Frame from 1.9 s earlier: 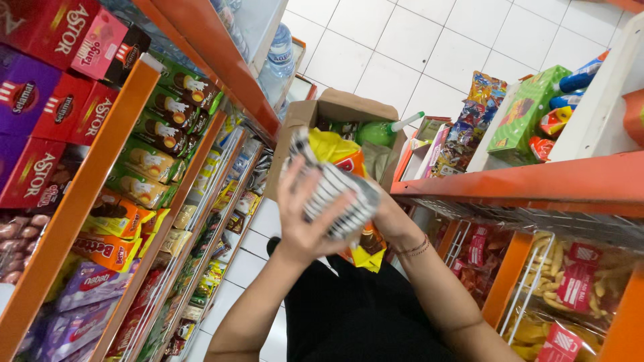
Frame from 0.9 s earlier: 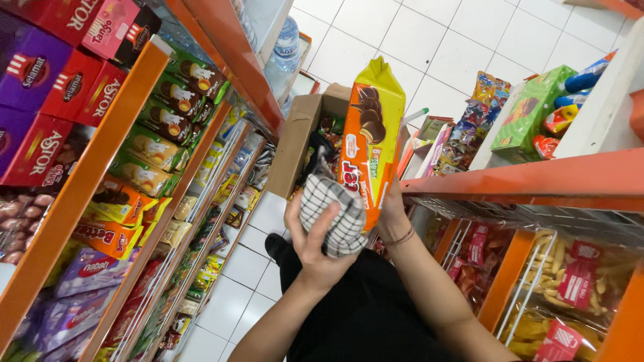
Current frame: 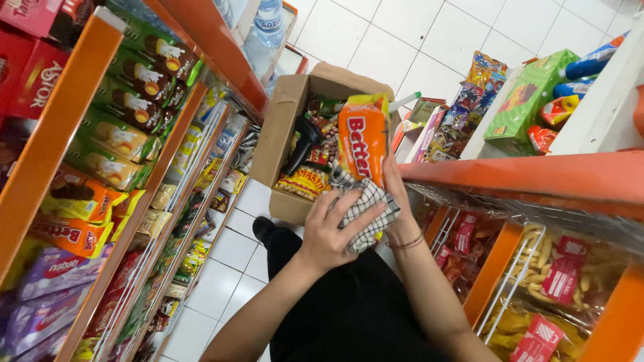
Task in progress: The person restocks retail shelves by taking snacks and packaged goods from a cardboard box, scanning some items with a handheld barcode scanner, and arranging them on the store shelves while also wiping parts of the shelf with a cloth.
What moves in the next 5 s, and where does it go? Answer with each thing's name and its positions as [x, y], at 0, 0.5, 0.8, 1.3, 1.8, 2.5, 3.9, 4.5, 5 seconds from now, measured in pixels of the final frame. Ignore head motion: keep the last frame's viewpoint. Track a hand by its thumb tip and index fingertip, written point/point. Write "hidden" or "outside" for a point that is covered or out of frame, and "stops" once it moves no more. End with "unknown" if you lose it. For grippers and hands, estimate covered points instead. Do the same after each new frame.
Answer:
orange and yellow Better biscuit pack: [364, 156] [376, 181] [394, 165] [397, 158] [397, 144] [393, 127] [282, 203] [6, 350] outside
black and white checkered cloth: [364, 209] [338, 101] [343, 88] [335, 100] stops
black handheld barcode scanner: [302, 143] [302, 143] [302, 143] [307, 136] [335, 151] [366, 181] hidden [304, 150] [304, 150]
left hand: [375, 234]/[385, 205] [333, 89]/[317, 82] [350, 95]/[329, 84] [315, 149]/[294, 127] [347, 170]/[341, 162] [353, 202]/[352, 174] [286, 229]/[269, 172] outside outside/[3, 331]
right hand: [389, 163]/[377, 137] [384, 177]/[382, 158] [405, 164]/[378, 160] [410, 152]/[384, 150] [400, 160]/[398, 120] [394, 139]/[393, 102] [320, 237]/[318, 175] outside/[101, 297] outside/[74, 314]

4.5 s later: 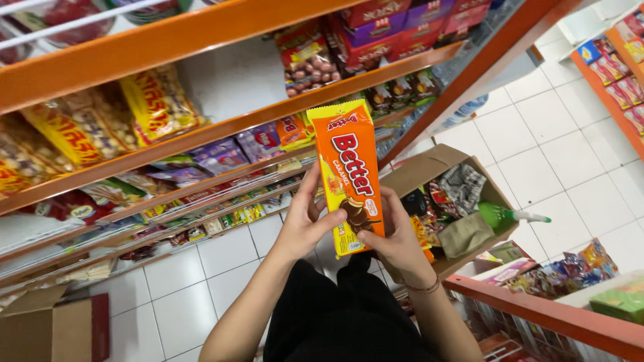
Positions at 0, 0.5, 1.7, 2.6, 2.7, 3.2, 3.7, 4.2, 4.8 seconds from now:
orange and yellow Better biscuit pack: [349, 176] [284, 185] [299, 145] [306, 151] stops
green spray bottle: [498, 215] [498, 215] [498, 215] [498, 215] [498, 215] [498, 215] [498, 215] [507, 213] [484, 203]
left hand: [345, 217]/[323, 159] [298, 240]/[279, 176] [300, 166]/[287, 157] [289, 152]/[288, 152] [290, 153]/[286, 151] [356, 198]/[352, 192] [427, 229]/[428, 223] [498, 224]/[505, 204] [477, 211]/[476, 196]
right hand: [357, 234]/[367, 190] [305, 244]/[313, 195] [313, 163]/[317, 148] [312, 144]/[315, 143] [313, 144]/[316, 141] [369, 188]/[375, 182] [447, 239]/[452, 238] [475, 243]/[480, 243] [463, 214]/[495, 201]

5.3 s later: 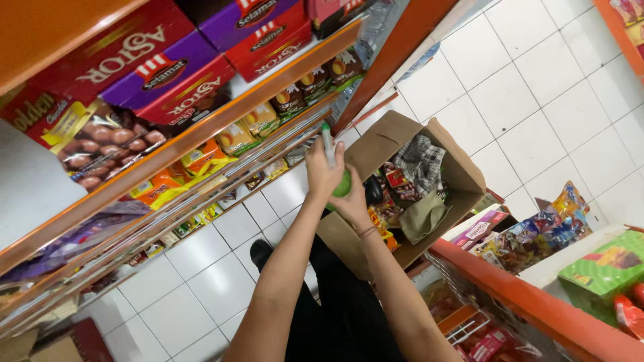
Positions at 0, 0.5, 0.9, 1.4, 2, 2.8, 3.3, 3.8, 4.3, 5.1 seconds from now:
green spray bottle: [337, 176] [333, 176] [302, 196] [242, 233] [156, 287] [116, 282] [313, 197] [394, 182] [377, 182] [390, 168]
olive green cloth: [423, 216] [423, 216] [423, 216] [423, 216] [423, 216] [423, 216] [423, 216] [421, 204] [418, 208] [297, 211]
left hand: [343, 144]/[332, 141] [335, 142]/[324, 143] [299, 165]/[287, 163] [222, 209]/[215, 209] [112, 279]/[109, 279] [63, 291]/[43, 287] [295, 228]/[291, 208] [388, 197]/[385, 183] [374, 199]/[366, 187] [277, 203]/[304, 191]
right hand: [324, 194]/[343, 166] [321, 194]/[337, 165] [293, 215]/[306, 183] [238, 255]/[245, 216] [161, 310]/[156, 270] [111, 311]/[100, 270] [301, 212]/[322, 194] [403, 217]/[416, 218] [417, 213]/[420, 211] [311, 211]/[307, 196]

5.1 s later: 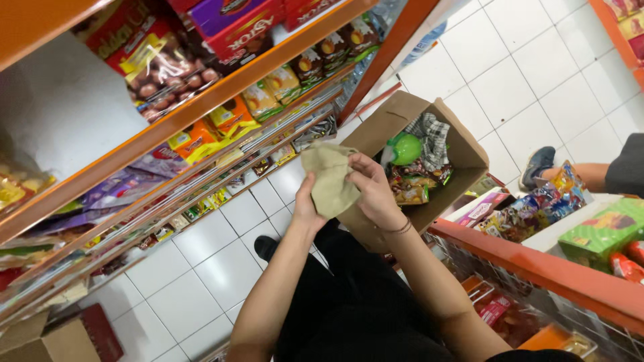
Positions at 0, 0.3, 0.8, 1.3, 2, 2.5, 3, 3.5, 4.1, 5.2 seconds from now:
olive green cloth: [330, 178] [261, 147] [319, 118] [308, 126] [314, 116] [332, 107] [228, 176] [152, 212] [64, 268] [50, 295]
left hand: [310, 171]/[334, 161] [271, 173]/[264, 142] [317, 124]/[326, 104] [302, 133]/[304, 114] [311, 124]/[313, 101] [327, 116]/[333, 94] [234, 167]/[210, 187] [164, 204]/[182, 191] [67, 262]/[53, 282] [80, 283]/[35, 299]
right hand: [345, 176]/[342, 161] [350, 160]/[346, 146] [377, 167]/[374, 158] [380, 164]/[377, 155] [378, 157]/[375, 149] [375, 162]/[371, 154] [310, 183]/[303, 176] [281, 187]/[275, 181] [207, 218]/[197, 214] [173, 244]/[147, 222]

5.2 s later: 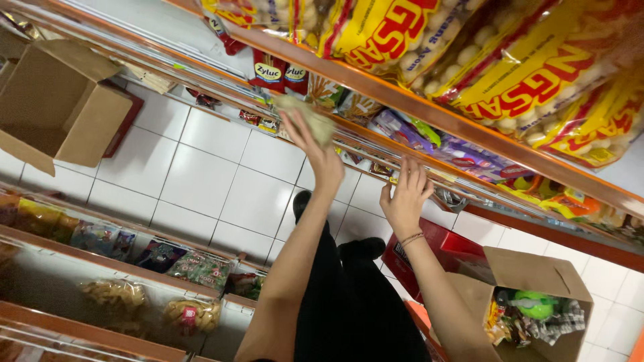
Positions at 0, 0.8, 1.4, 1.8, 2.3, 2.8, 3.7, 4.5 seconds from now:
black and white checkered cloth: [556, 322] [556, 322] [556, 322] [556, 322] [556, 322] [556, 322] [556, 322] [590, 345]
olive green cloth: [305, 122] [366, 151] [378, 160] [437, 182] [508, 215] [569, 244] [560, 317] [535, 303]
left hand: [324, 137]/[297, 112] [365, 164]/[375, 145] [382, 178]/[392, 152] [439, 199]/[455, 176] [507, 230]/[527, 210] [571, 257]/[590, 240] [559, 308]/[567, 299] [535, 296]/[551, 280]
right hand: [387, 186]/[406, 158] [393, 192]/[399, 161] [395, 198]/[405, 170] [455, 238]/[475, 218] [516, 270]/[536, 257] [557, 288]/[576, 278] [559, 325]/[554, 320] [577, 352]/[590, 354]

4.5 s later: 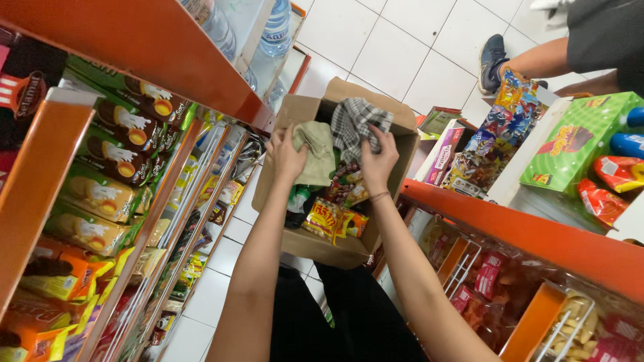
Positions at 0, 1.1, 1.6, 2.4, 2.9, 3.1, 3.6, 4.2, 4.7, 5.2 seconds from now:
black and white checkered cloth: [358, 126] [189, 132] [172, 155] [160, 215] [87, 286] [108, 271] [66, 337] [58, 353] outside outside
olive green cloth: [313, 152] [297, 145] stops
left hand: [308, 146]/[292, 122] [192, 138]/[188, 106] [178, 161]/[170, 135] [174, 228]/[135, 215] [105, 280]/[70, 291] [114, 265]/[143, 249] [54, 345]/[61, 323] outside/[49, 348] outside outside
right hand: [366, 141]/[370, 128] [251, 218]/[242, 200] [263, 211]/[255, 197] [235, 231]/[226, 219] [213, 254]/[200, 242] [194, 274]/[181, 264] [137, 346]/[120, 344] outside outside [81, 358]/outside

